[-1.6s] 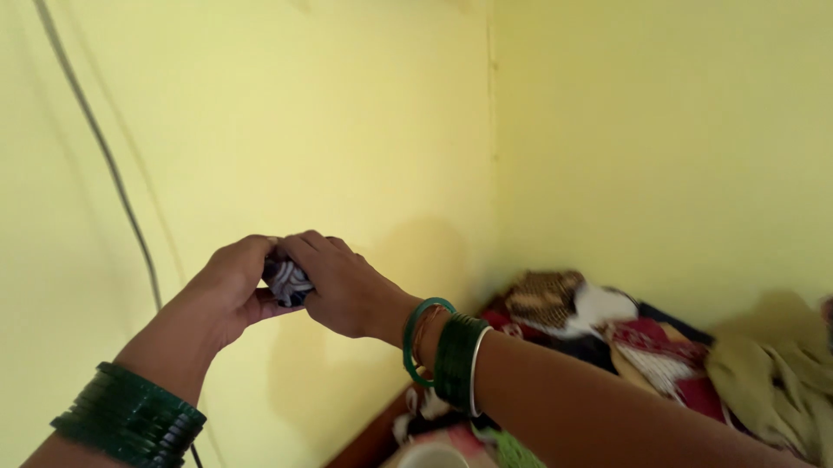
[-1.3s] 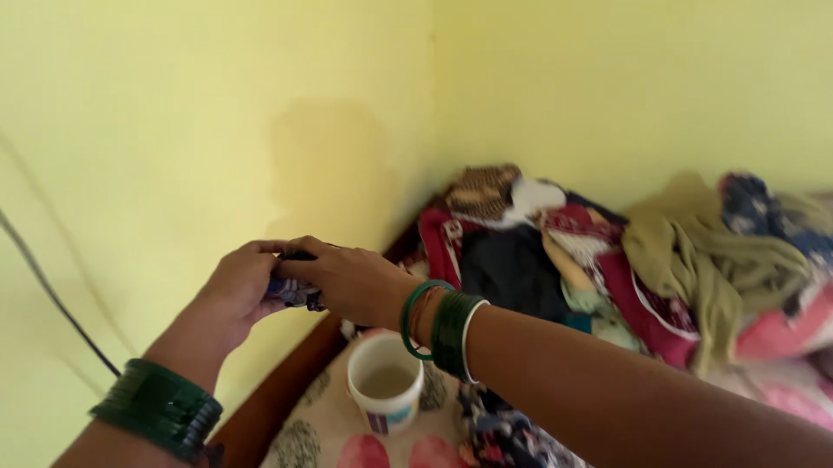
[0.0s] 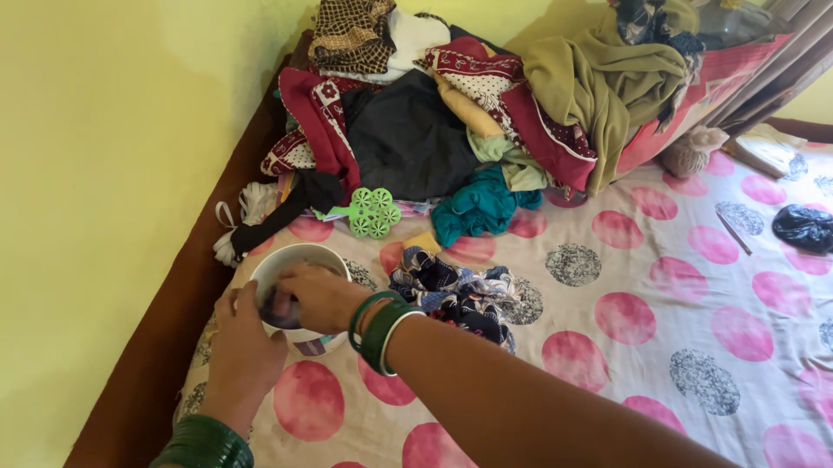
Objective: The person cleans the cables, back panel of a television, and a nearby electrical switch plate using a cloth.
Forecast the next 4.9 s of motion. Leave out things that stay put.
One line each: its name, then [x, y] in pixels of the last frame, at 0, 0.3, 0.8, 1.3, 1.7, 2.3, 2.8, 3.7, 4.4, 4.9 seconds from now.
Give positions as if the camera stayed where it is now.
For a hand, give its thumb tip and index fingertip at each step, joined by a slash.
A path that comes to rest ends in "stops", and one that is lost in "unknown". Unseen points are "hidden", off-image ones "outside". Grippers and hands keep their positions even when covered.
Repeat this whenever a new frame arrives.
small dark wet rag: [280, 307] [306, 294] [288, 306] hidden hidden hidden hidden hidden hidden hidden
white plastic paint bucket: [302, 299] [296, 296] [284, 319] [86, 342] hidden hidden hidden hidden hidden hidden
left hand: [284, 334]/[253, 282] [302, 355]/[303, 313] [258, 344]/[273, 324] [37, 368]/[44, 341] unknown
right hand: [293, 309]/[279, 300] [320, 346]/[316, 316] [311, 325]/[305, 316] [123, 309]/[102, 297] unknown

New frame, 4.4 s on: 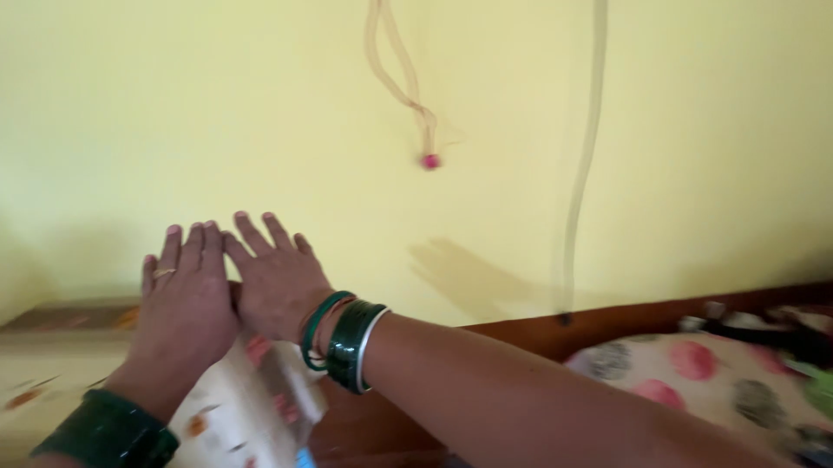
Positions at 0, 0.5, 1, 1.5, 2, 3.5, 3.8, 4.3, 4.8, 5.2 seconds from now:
navy patterned cloth with pink flowers: [755, 401] [755, 401] [755, 401] [755, 401] [787, 432] outside outside outside outside outside
left hand: [227, 288]/[210, 225] [568, 278]/[566, 219] [765, 374]/[779, 313] outside/[773, 411] [751, 459]/[753, 441] outside outside outside outside outside
right hand: [225, 286]/[224, 230] [581, 276]/[585, 223] [777, 382]/[793, 326] [765, 460]/[822, 433] [775, 448]/[799, 457] outside outside outside outside outside

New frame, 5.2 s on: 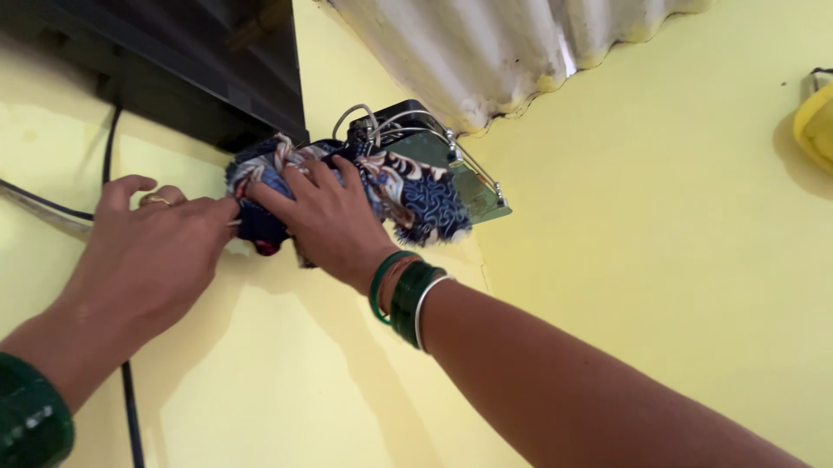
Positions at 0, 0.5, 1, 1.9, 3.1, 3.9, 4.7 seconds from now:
navy patterned cloth with pink flowers: [332, 195] [360, 195] [369, 197] [348, 162] [327, 190] [191, 85] [115, 83]
left hand: [219, 228]/[221, 224] [253, 232]/[256, 205] [268, 258]/[270, 244] [283, 256]/[289, 253] [298, 261]/[278, 253] [194, 192]/[139, 107] [158, 178]/outside
right hand: [298, 228]/[250, 182] [317, 221]/[281, 179] [340, 232]/[309, 179] [318, 181]/[315, 123] [323, 177]/[341, 131] [185, 124]/[155, 27] [140, 111]/[116, 62]

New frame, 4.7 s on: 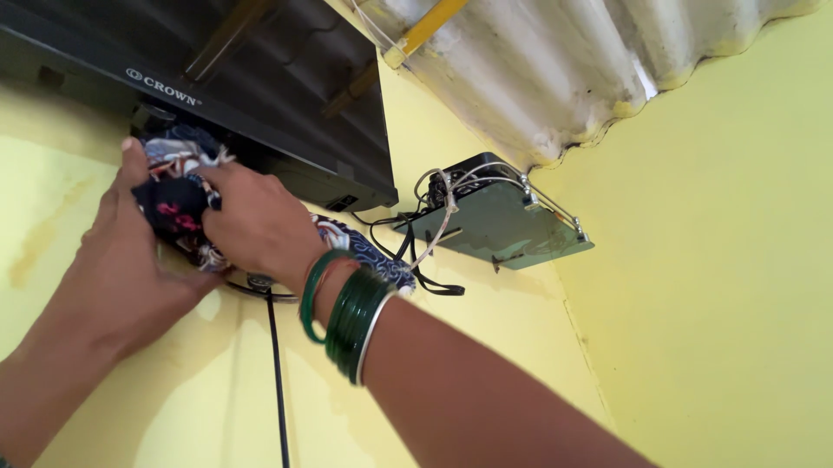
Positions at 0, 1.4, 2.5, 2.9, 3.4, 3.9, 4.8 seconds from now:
navy patterned cloth with pink flowers: [195, 202] [230, 237] [258, 231] [272, 248] [298, 374] [267, 373] [291, 401]
long black power cord: [277, 364] [277, 364] [261, 350] [265, 372] [262, 343] [260, 369] [267, 373]
left hand: [230, 272]/[110, 145] [115, 230]/[130, 186] [235, 253]/[225, 239] [232, 242]/[224, 236] [252, 355]/[230, 350] [229, 354]/[234, 340] [248, 398]/[257, 406]
right hand: [214, 220]/[196, 184] [255, 237]/[247, 202] [234, 218]/[272, 214] [259, 233]/[280, 209] [282, 331]/[315, 310] [245, 317]/[261, 337] [282, 344]/[299, 347]

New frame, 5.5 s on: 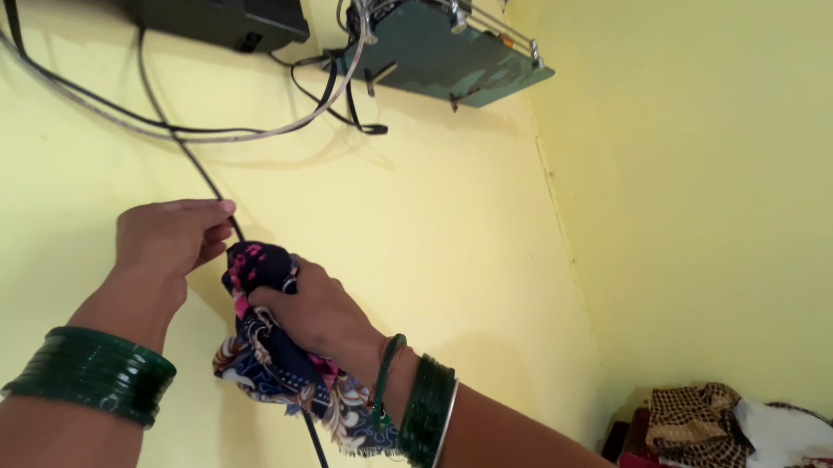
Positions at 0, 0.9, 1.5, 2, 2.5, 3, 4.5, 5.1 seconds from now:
navy patterned cloth with pink flowers: [280, 344] [276, 364] [259, 396] [229, 391] [255, 420] [282, 412] [381, 466] [366, 403]
long black power cord: [232, 218] [259, 271] [260, 306] [238, 292] [288, 306] [296, 313] [313, 331] [392, 277]
left hand: [228, 208]/[226, 214] [271, 282]/[273, 285] [237, 353]/[236, 340] [197, 415]/[230, 420] [251, 437]/[269, 415] [304, 460]/[318, 450] [316, 355]/[322, 351] [342, 466]/[354, 467]
right hand: [251, 297]/[265, 278] [268, 328]/[287, 305] [249, 352]/[272, 337] [219, 343]/[251, 330] [259, 375]/[290, 355] [283, 381]/[317, 347] [368, 428]/[375, 390] [377, 344]/[396, 330]

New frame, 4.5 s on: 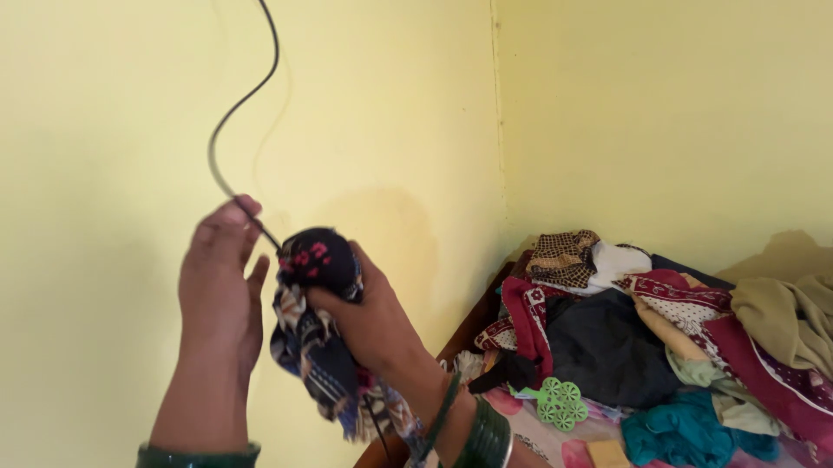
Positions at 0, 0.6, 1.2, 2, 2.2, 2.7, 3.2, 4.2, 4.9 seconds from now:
navy patterned cloth with pink flowers: [323, 325] [302, 269] [302, 247] [309, 267] [305, 283] [338, 265] [301, 283] [367, 286] [402, 336]
long black power cord: [228, 192] [324, 129] [360, 120] [359, 138] [364, 148] [301, 192] [332, 177] [308, 195] [279, 249]
left hand: [235, 220]/[243, 216] [280, 327]/[292, 325] [311, 344]/[304, 328] [303, 347]/[312, 368] [274, 333]/[306, 354] [266, 307]/[293, 291] [283, 285]/[308, 258] [322, 274]/[335, 269] [390, 328]/[415, 349]
right hand: [306, 292]/[311, 255] [311, 208]/[332, 193] [316, 200]/[350, 183] [316, 213]/[353, 196] [304, 223]/[343, 202] [328, 259]/[368, 222] [298, 311]/[318, 253] [376, 311]/[388, 246] [404, 334]/[409, 290]

